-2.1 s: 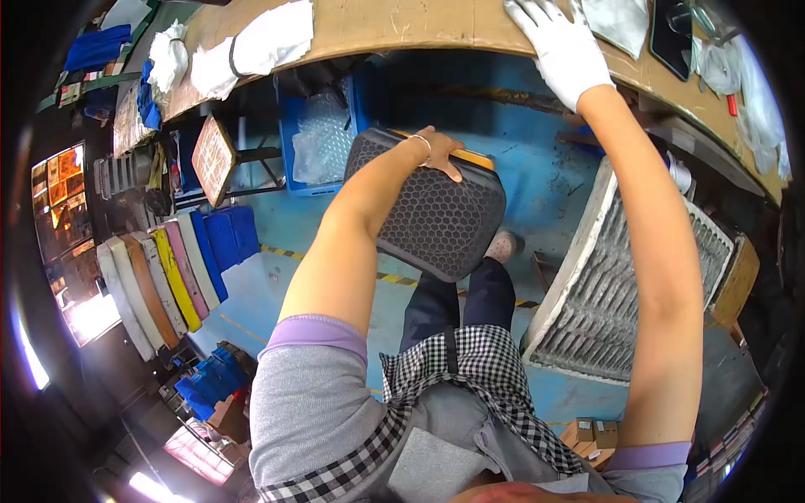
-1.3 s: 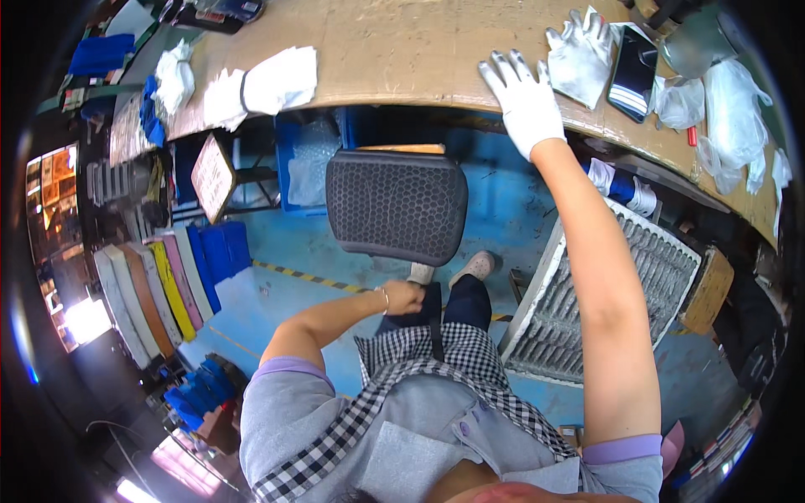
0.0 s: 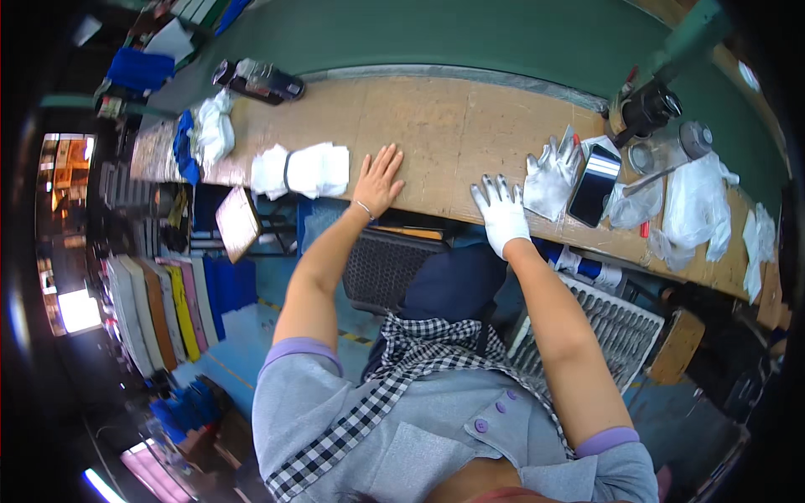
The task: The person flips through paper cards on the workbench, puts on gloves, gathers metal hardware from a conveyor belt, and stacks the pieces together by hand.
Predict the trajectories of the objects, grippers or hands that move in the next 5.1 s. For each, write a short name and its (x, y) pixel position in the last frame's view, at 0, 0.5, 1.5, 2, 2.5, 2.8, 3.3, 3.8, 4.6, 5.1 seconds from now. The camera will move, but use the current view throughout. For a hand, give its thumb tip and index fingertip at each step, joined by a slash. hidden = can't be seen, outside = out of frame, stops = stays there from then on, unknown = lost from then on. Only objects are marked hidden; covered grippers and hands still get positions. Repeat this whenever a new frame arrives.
small clear plastic bag: (321, 230) (321, 230) (321, 230) (357, 218) (361, 226) (456, 237) (462, 273) (439, 262) (461, 230) (536, 283)
grey ribbed foam tray: (597, 329) (597, 329) (597, 329) (597, 329) (597, 329) (597, 329) (597, 329) (574, 359) (562, 373) (570, 371)
right hand: (494, 211)/(480, 185) (497, 217)/(484, 191) (537, 225)/(539, 187) (456, 259)/(447, 238) (374, 241)/(370, 207) (471, 231)/(472, 228) (472, 276)/(471, 265) (571, 279)/(593, 277) (556, 300)/(580, 301) (521, 287)/(541, 277)

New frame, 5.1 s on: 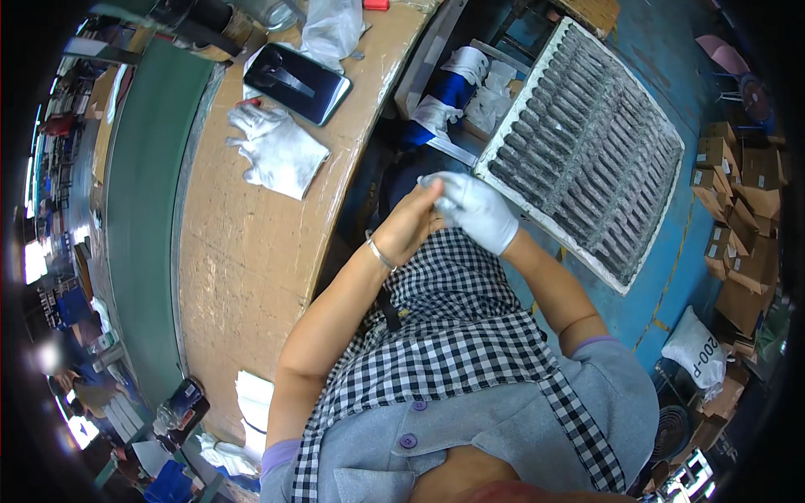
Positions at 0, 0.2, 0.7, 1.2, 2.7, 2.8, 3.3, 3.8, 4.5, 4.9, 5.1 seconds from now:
small clear plastic bag: (434, 191) (491, 101) (491, 107) (520, 118) hidden hidden hidden hidden hidden hidden hidden
pair of white work gloves: (467, 65) (467, 65) (467, 65) (467, 65) (477, 64) (457, 67) (459, 125) (459, 146) (330, 343) (373, 438) (415, 394)
left hand: (431, 174)/(458, 183) (395, 187)/(397, 157) (353, 215)/(350, 170) (333, 220)/(345, 199) (372, 170)/(378, 136) (422, 201)/(430, 173) (427, 115)/(418, 120) (444, 175)/(431, 153) (338, 333)/(345, 324) (379, 418)/(385, 424) (407, 399)/(415, 403)
right hand: (444, 209)/(434, 178) (490, 105)/(490, 105) (467, 91)/(478, 88) (489, 131)/(499, 131) (499, 70)/(496, 72) (471, 69)/(470, 70) (493, 124)/(487, 117) (521, 145)/(502, 131) (379, 261)/(367, 258) (384, 248)/(376, 241) (385, 242)/(375, 239)

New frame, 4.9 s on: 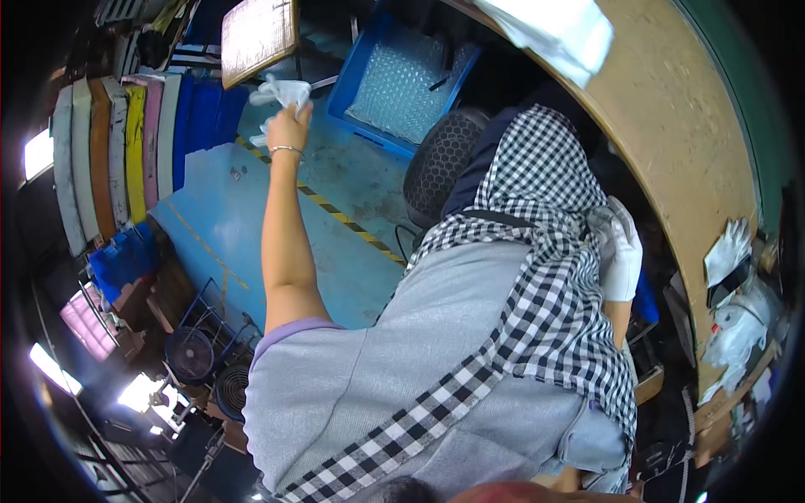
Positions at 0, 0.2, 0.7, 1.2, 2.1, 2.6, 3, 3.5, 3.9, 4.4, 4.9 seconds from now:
pair of white work gloves: (283, 101) (346, 152) (379, 128) (378, 150) (386, 143) (386, 143) hidden hidden hidden hidden hidden
blue cloth: (644, 299) (644, 299) (644, 299) (644, 299) (644, 299) (644, 299) (644, 299) (644, 299) (659, 299) (669, 363) (668, 305)
left hand: (314, 104)/(299, 111) (331, 134)/(323, 143) (375, 130)/(373, 130) (362, 161)/(361, 165) (370, 152)/(371, 163) (371, 114)/(371, 111) (483, 132)/(488, 128) (608, 275)/(609, 276) (638, 289)/(642, 290) (672, 351)/(666, 364) (671, 328)/(667, 337)
right hand: (617, 220)/(614, 200) (615, 217)/(615, 199) (609, 226)/(612, 210) (612, 228)/(613, 213) (612, 243)/(616, 232) (596, 265)/(601, 276) (582, 280)/(572, 279) (645, 292)/(643, 294) (649, 316)/(643, 315) (671, 401)/(675, 395) (642, 306)/(644, 296)

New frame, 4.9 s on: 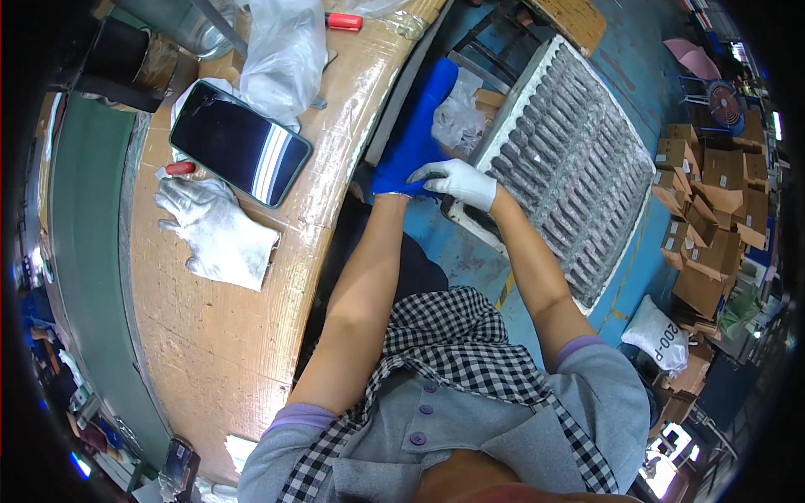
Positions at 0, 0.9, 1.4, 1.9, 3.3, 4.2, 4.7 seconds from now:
blue cloth: (409, 151) (471, 205) (607, 121) (446, 136) (427, 124) (429, 110) (410, 122)
left hand: (431, 144)/(447, 134) (519, 208)/(525, 198) (445, 230)/(439, 220) (368, 153)/(357, 151) (402, 174)/(393, 169) (390, 153)/(387, 148) (388, 194)/(389, 187)
right hand: (428, 186)/(417, 184) (482, 161)/(460, 141) unknown

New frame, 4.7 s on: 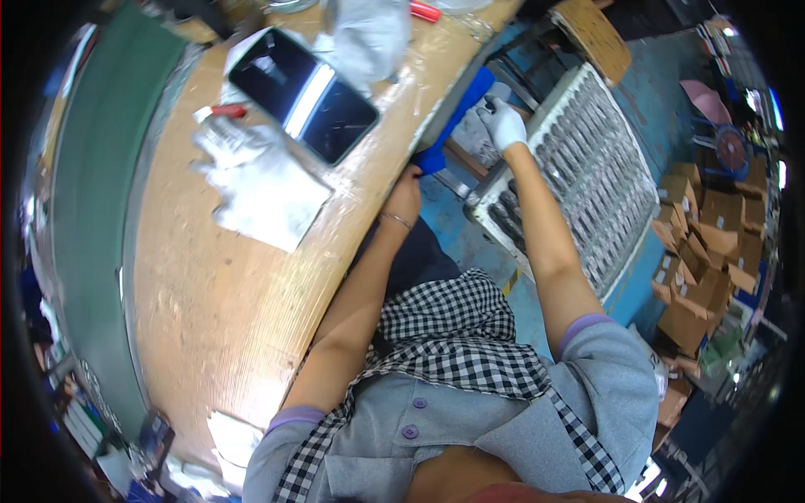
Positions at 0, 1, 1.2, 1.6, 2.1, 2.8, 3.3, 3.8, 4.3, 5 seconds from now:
blue cloth: (455, 116) (446, 135) stops
black waist bag with strap: hidden hidden hidden hidden (390, 370) (394, 353) (407, 353) (415, 350) (451, 332) (530, 346)
left hand: (417, 182)/(419, 175) (368, 411)/(362, 405) (371, 396)/(368, 383) (371, 388)/(366, 374) (375, 383)/(374, 372) (374, 368)/(371, 344) (412, 368)/(393, 352) (414, 359)/(404, 346) (366, 373)/(352, 357) (268, 416)/(265, 411)
right hand: (480, 109)/(487, 99) (437, 236)/(433, 228) (396, 292)/(397, 284) (528, 326)/(530, 318) (415, 368)/(411, 354) (418, 355)/(414, 339) (413, 360)/(406, 336) (434, 355)/(440, 341) (450, 337)/(459, 325) (540, 319)/(536, 320)

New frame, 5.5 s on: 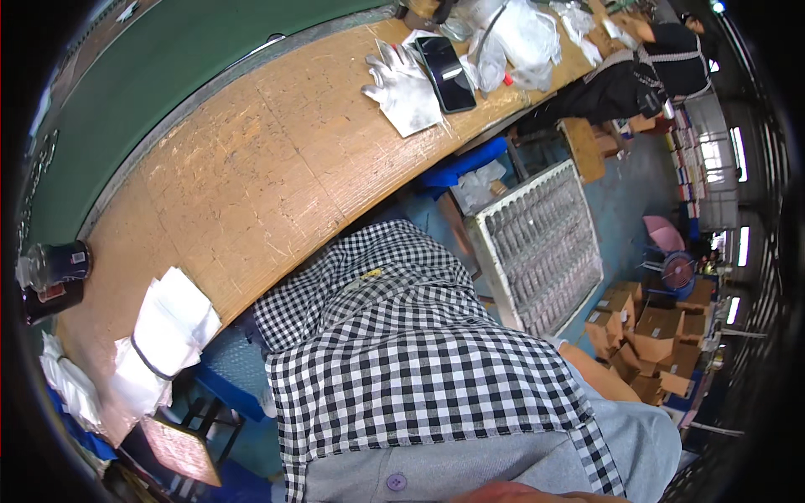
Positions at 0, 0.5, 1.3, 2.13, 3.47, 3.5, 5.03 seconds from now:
black waist bag with strap: hidden hidden (530, 277) (540, 133) (320, 122) (316, 124) (295, 152)
single white work glove: (402, 91) (402, 91) (402, 91) (246, 165) (185, 206) stops
left hand: (262, 310)/(261, 308) (287, 313)/(286, 314) (286, 218)/(288, 207) (244, 193)/(243, 188) (343, 197)/(335, 168) (339, 207)/(332, 177) (320, 206)/(264, 180)
right hand: (525, 362)/(529, 359) (537, 351)/(541, 345) (577, 316)/(571, 307) (602, 118)/(588, 104) (242, 185)/(250, 180) (243, 186)/(251, 182) (323, 217)/(312, 196)

